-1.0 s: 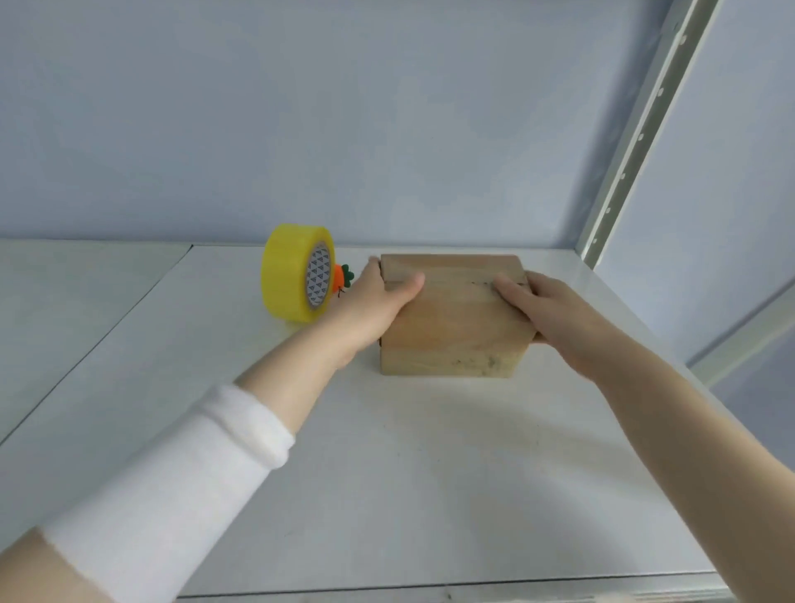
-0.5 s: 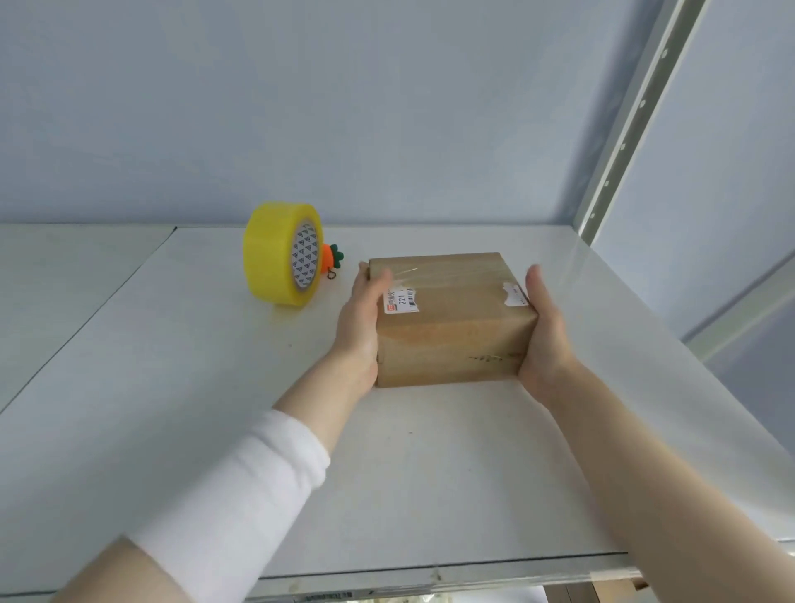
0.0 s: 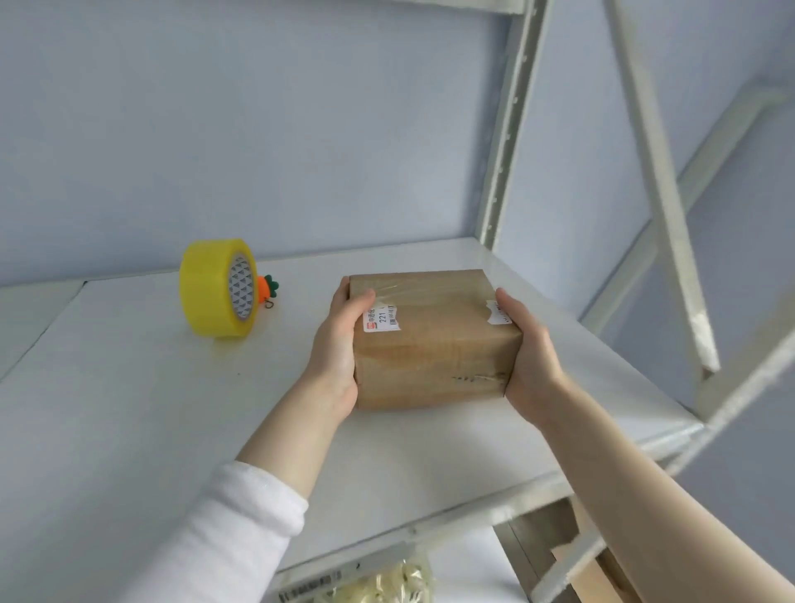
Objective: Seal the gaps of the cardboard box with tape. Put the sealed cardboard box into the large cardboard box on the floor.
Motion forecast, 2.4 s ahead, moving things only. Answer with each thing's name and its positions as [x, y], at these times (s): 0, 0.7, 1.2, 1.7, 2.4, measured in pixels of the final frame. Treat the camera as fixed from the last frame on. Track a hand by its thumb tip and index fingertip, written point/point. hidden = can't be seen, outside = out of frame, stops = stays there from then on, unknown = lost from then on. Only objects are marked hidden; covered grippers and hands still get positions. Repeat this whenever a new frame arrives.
small taped cardboard box with white labels: [432, 338] outside outside outside outside
left hand: [374, 291]/[378, 275] outside outside outside outside/[693, 596]
right hand: [489, 291]/[461, 309] outside outside outside outside

